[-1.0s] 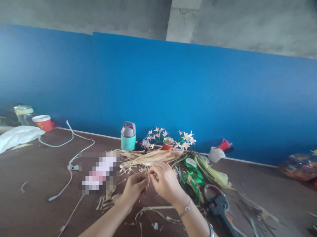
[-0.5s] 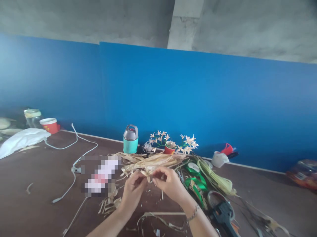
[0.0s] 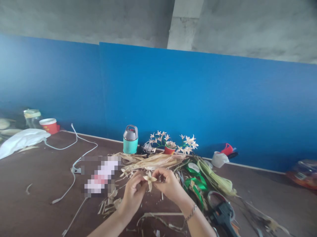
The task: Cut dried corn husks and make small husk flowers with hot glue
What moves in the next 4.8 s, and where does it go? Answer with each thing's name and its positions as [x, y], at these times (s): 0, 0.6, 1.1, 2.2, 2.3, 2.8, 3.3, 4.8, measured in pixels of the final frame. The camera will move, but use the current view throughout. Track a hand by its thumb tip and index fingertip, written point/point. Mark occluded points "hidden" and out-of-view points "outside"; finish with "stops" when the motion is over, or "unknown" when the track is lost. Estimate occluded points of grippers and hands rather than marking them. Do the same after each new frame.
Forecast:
small corn husk flower: [150, 179] [152, 185] [158, 194] [154, 187] [155, 186] [156, 190] stops
left hand: [148, 181]/[151, 184] [150, 185]/[151, 187] [155, 192]/[158, 199] [157, 195]/[154, 194] [156, 193]/[155, 193] [156, 194]/[153, 198] [154, 190]/[152, 192] [158, 192]/[159, 194]
right hand: [153, 182]/[153, 184] [152, 186]/[156, 183] [158, 196]/[159, 191] [156, 196]/[156, 189] [156, 195]/[156, 187] [156, 202]/[158, 192] [163, 196]/[154, 182] [160, 187]/[156, 184]

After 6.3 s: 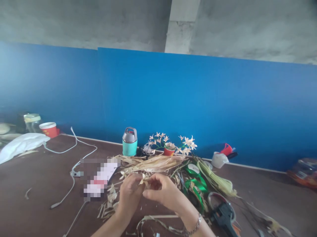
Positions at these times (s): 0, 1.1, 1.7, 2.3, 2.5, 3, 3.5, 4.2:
small corn husk flower: [145, 180] [151, 179] [155, 191] [155, 192] [154, 190] [150, 180] stops
left hand: [142, 182]/[144, 183] [153, 185]/[152, 185] [154, 194]/[155, 198] [154, 197]/[155, 200] [153, 194]/[155, 199] [150, 184]/[150, 188] [150, 183]/[149, 189] [148, 182]/[149, 185]
right hand: [145, 194]/[147, 186] [156, 185]/[151, 184] [163, 192]/[157, 190] [160, 187]/[156, 187] [159, 185]/[156, 182] [156, 181]/[154, 176] [156, 186]/[156, 190] [158, 179]/[155, 183]

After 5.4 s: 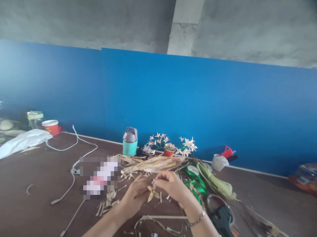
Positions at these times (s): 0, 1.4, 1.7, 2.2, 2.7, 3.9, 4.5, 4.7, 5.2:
small corn husk flower: [153, 192] [151, 187] [152, 190] [152, 188] [151, 187] [148, 176] [150, 180] [152, 185] [153, 193]
left hand: [153, 190]/[156, 201] [150, 190]/[149, 194] [145, 190]/[151, 195] [149, 189]/[149, 190] [149, 187]/[150, 193] [145, 182]/[146, 185] [148, 184]/[148, 189] [149, 186]/[150, 190] [154, 195]/[154, 199]
right hand: [156, 183]/[156, 187] [154, 180]/[153, 183] [155, 181]/[154, 185] [154, 181]/[152, 183] [155, 182]/[153, 181] [155, 181]/[153, 183] [157, 180]/[154, 180] [160, 183]/[156, 184] [161, 189]/[155, 191]

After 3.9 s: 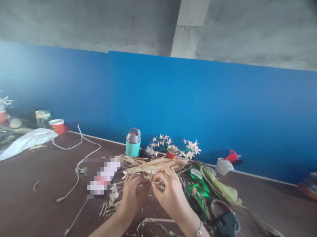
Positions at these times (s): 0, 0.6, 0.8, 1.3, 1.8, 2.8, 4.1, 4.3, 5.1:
small corn husk flower: [151, 178] [153, 181] [155, 187] [156, 195] [156, 193] [152, 183] [155, 199] [153, 194] [148, 185]
left hand: [148, 183]/[148, 187] [151, 186]/[151, 191] [152, 188]/[152, 192] [157, 197]/[157, 201] [157, 197]/[155, 199] [155, 187]/[151, 191] [158, 200]/[154, 206] [157, 196]/[151, 201] [149, 186]/[145, 190]
right hand: [158, 183]/[156, 185] [160, 182]/[157, 182] [163, 185]/[159, 186] [164, 191]/[158, 193] [161, 181]/[156, 180] [157, 186]/[157, 189] [157, 193]/[154, 189] [155, 185]/[154, 182] [155, 177]/[157, 182]

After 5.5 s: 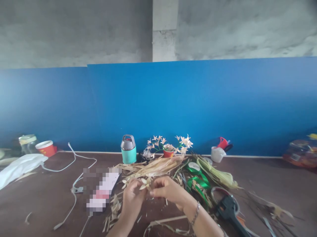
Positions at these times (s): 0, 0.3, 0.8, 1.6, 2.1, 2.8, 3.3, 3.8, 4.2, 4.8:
small corn husk flower: [147, 184] [146, 185] [148, 187] [148, 185] [148, 184] [151, 185] [151, 190] [152, 193] [150, 190] [148, 189]
left hand: [145, 186]/[143, 193] [145, 187]/[145, 192] [145, 187]/[146, 196] [145, 189]/[146, 194] [145, 189]/[146, 191] [153, 189]/[151, 192] [155, 196]/[153, 196] [156, 197]/[150, 200] [153, 192]/[150, 198] [149, 190]/[148, 194]
right hand: [151, 194]/[152, 196] [151, 196]/[151, 194] [150, 191]/[153, 195] [153, 186]/[152, 184] [153, 183]/[154, 187] [158, 187]/[158, 190] [159, 192]/[158, 192] [158, 189]/[158, 192] [156, 178]/[156, 180] [156, 180]/[157, 179]

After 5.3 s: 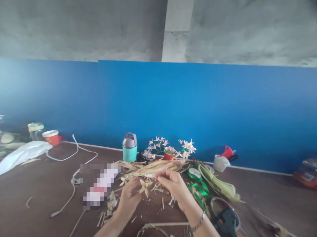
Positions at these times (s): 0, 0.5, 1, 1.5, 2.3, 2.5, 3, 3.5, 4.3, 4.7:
small corn husk flower: [145, 187] [145, 185] [144, 185] [144, 185] [143, 184] [143, 183] [146, 183] [144, 179] [144, 181] [142, 181]
left hand: [146, 190]/[148, 190] [144, 191]/[148, 190] [143, 189]/[146, 190] [144, 188]/[144, 190] [144, 185]/[143, 187] [143, 184]/[143, 188] [143, 186]/[144, 183] [143, 183]/[142, 186] [142, 185]/[143, 187] [141, 183]/[142, 184]
right hand: [158, 177]/[156, 179] [159, 175]/[156, 178] [161, 178]/[163, 182] [165, 171]/[167, 181] [153, 180]/[155, 183] [152, 181]/[151, 182] [153, 185]/[153, 189] [149, 182]/[151, 188] [144, 188]/[145, 195] [146, 186]/[148, 192]

